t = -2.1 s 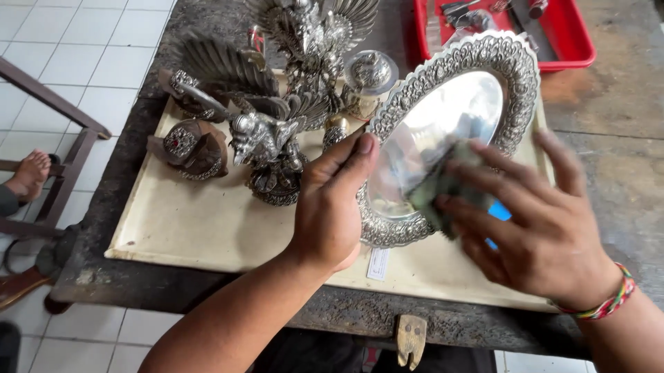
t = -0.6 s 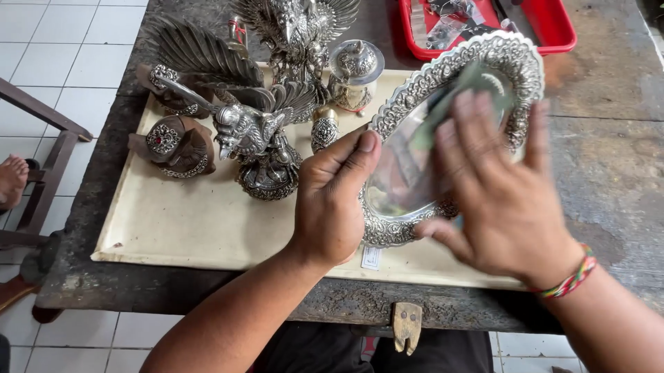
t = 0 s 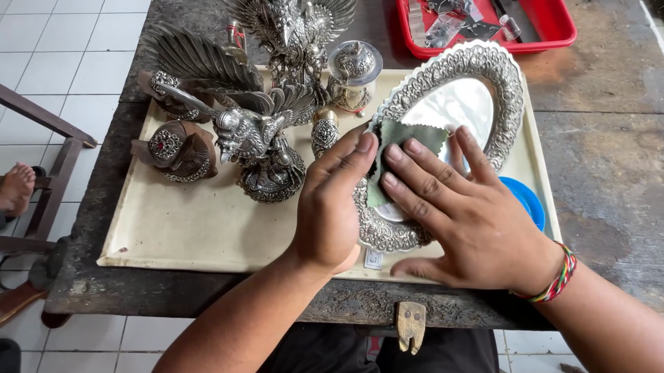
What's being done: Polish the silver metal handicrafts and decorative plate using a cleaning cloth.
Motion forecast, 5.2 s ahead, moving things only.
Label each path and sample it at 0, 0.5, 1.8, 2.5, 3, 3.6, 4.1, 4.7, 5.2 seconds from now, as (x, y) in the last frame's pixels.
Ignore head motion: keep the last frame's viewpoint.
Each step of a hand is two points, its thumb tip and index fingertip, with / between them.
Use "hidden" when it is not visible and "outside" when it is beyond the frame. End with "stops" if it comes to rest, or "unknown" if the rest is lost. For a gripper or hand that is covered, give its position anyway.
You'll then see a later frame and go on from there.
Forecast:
ornate oval silver plate: (438, 146) (395, 224) (406, 188) (403, 180) (393, 162) (382, 149) (381, 140) (394, 160) (419, 162)
green polishing cloth: (405, 155) (377, 238) (388, 213) (433, 175) (419, 177) (413, 131) (412, 138) (377, 160) (412, 134)
left hand: (370, 141)/(389, 151) (372, 186)/(416, 185) (344, 174)/(420, 183) (337, 172)/(419, 153) (333, 143)/(422, 138) (334, 147)/(406, 112) (326, 132)/(404, 108) (344, 138)/(389, 148) (349, 124)/(413, 112)
right hand: (392, 278)/(381, 178) (398, 340)/(369, 279) (438, 351)/(371, 242) (459, 262)/(432, 167) (450, 268)/(401, 196) (428, 210)/(402, 137) (413, 227)/(387, 152) (392, 278)/(356, 176) (399, 257)/(394, 149)

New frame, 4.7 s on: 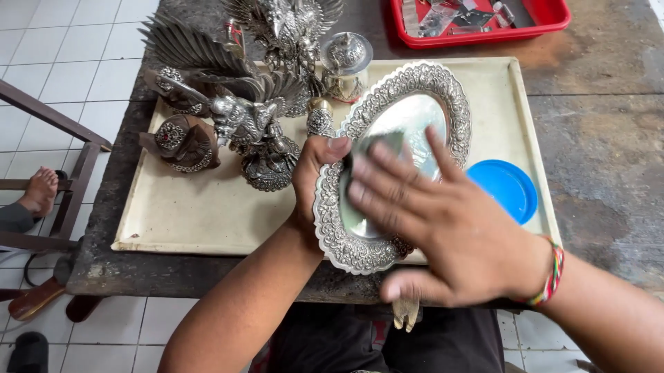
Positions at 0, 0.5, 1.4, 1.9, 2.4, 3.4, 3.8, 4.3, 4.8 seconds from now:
ornate oval silver plate: (392, 167) (421, 167) (450, 198) (446, 201) (459, 200) (469, 205) stops
green polishing cloth: (373, 168) (410, 140) (455, 115) (393, 180) (418, 157) (470, 99) (466, 107) (448, 124) (419, 154)
left hand: (342, 145)/(386, 155) (347, 130)/(414, 116) (408, 182)/(439, 157) (393, 170)/(419, 150) (385, 169)/(427, 140) (437, 251)/(467, 162) (438, 242)/(453, 138) (437, 240)/(461, 185) (438, 240)/(456, 207)
right hand: (391, 290)/(353, 184) (399, 267)/(392, 155) (434, 242)/(435, 127) (419, 292)/(402, 171) (424, 275)/(411, 168) (469, 187)/(469, 95) (461, 195)/(458, 109) (461, 206)/(481, 94) (446, 210)/(427, 141)

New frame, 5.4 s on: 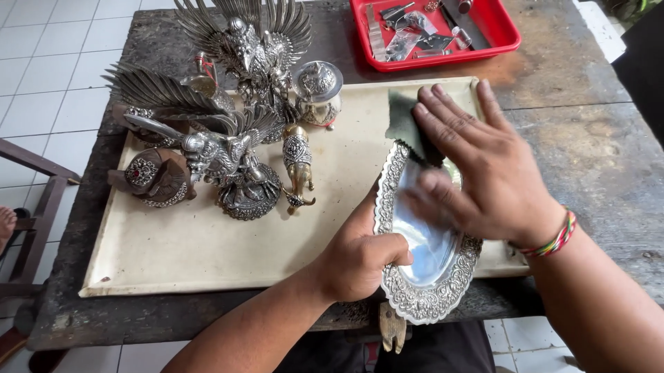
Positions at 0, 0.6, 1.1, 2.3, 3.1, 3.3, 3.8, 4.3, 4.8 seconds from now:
ornate oval silver plate: (430, 212) (425, 203) (432, 214) (421, 210) (425, 189) (411, 192) (415, 193) (432, 192) (431, 218)
green polishing cloth: (412, 124) (385, 143) (423, 114) (372, 175) (395, 122) (379, 136) (411, 98) (470, 97) (427, 124)
left hand: (402, 251)/(423, 172) (403, 249)/(425, 193) (410, 257)/(431, 164) (408, 243)/(408, 211) (408, 237)/(417, 156) (399, 240)/(401, 146) (399, 241)/(414, 149) (425, 250)/(433, 164) (417, 215)/(430, 205)
right hand: (421, 188)/(409, 113) (418, 209)/(391, 137) (438, 171)/(426, 101) (412, 233)/(380, 155) (417, 220)/(397, 124) (410, 224)/(389, 129) (426, 168)/(412, 102) (469, 106)/(480, 98) (432, 130)/(433, 110)

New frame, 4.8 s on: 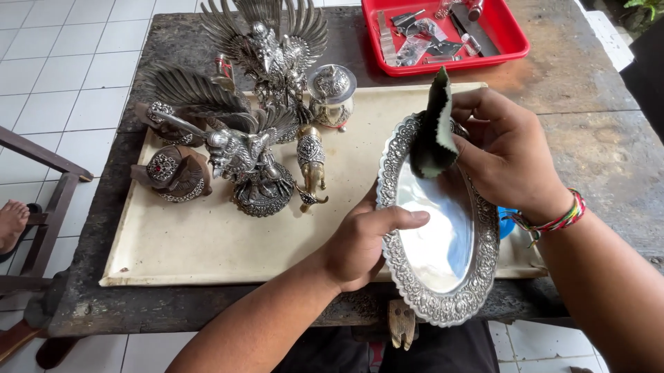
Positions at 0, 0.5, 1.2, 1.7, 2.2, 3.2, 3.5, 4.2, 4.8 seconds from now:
ornate oval silver plate: (438, 218) (437, 216) (433, 205) (446, 184) (452, 189) (464, 188) (461, 197) (449, 194) (475, 129)
green polishing cloth: (435, 126) (487, 108) (426, 138) (412, 121) (440, 120) (418, 125) (422, 132) (425, 129) (453, 175)
left hand: (424, 214)/(437, 205) (407, 217)/(412, 223) (383, 195)/(403, 196) (390, 184)/(373, 137) (438, 226)/(415, 123) (434, 193)/(402, 118) (439, 195)/(413, 118) (434, 193)/(414, 117) (447, 241)/(439, 164)
right hand: (440, 132)/(441, 112) (495, 104)/(499, 92) (462, 122)/(455, 137) (475, 155)/(448, 126) (483, 151)/(456, 103) (488, 156)/(457, 111) (482, 160)/(451, 116) (476, 158)/(447, 113) (514, 112)/(505, 62)

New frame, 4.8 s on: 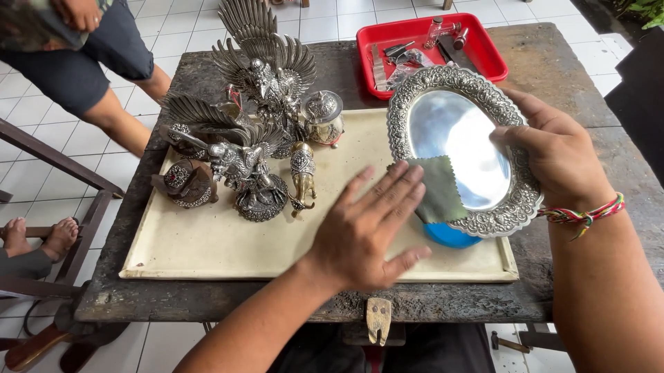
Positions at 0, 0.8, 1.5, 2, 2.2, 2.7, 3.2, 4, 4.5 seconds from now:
ornate oval silver plate: (462, 150) (454, 153) (465, 131) (446, 145) (444, 136) (409, 164) (441, 146) (412, 203) (405, 206)
green polishing cloth: (432, 189) (435, 196) (452, 193) (423, 177) (431, 182) (426, 145) (430, 184) (410, 252) (408, 246)
left hand: (427, 247)/(420, 180) (426, 252)/(422, 183) (437, 259)/(433, 182) (429, 236)/(421, 168) (432, 233)/(428, 176) (464, 207)/(439, 128) (435, 213)/(429, 180) (366, 175)/(369, 172) (341, 166)/(392, 166)
right hand: (494, 135)/(485, 92) (483, 139)/(474, 103) (495, 129)/(493, 89) (476, 139)/(471, 105) (474, 136)/(475, 104) (449, 127)/(432, 125) (482, 114)/(468, 112) (462, 162)/(476, 126) (399, 289)/(384, 223)

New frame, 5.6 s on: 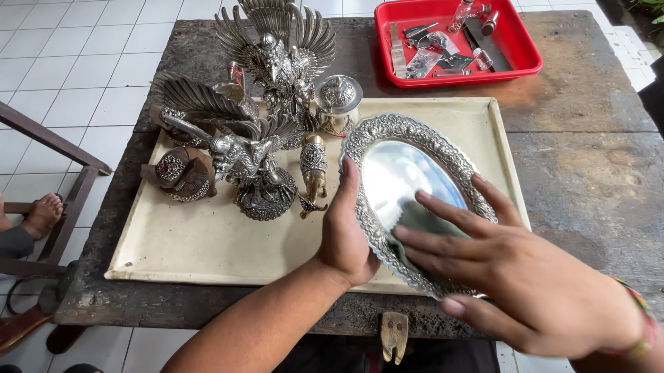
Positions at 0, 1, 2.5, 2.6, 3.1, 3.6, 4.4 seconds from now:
ornate oval silver plate: (417, 205) (434, 213) (434, 219) (443, 240) (420, 205) (417, 219) (409, 212)
green polishing cloth: (434, 243) (480, 288) (439, 246) (422, 220) (440, 251) (443, 221) (403, 236)
left hand: (348, 159)/(410, 158) (365, 161)/(417, 170) (373, 173)/(427, 178) (380, 183)/(442, 186) (357, 166)/(413, 170) (353, 176)/(412, 174) (351, 176)/(406, 169)
right hand: (445, 300)/(400, 255) (468, 282)/(454, 272) (470, 334)/(427, 260) (440, 309)/(404, 235) (452, 323)/(428, 269) (451, 293)/(427, 237) (406, 305)/(393, 246)

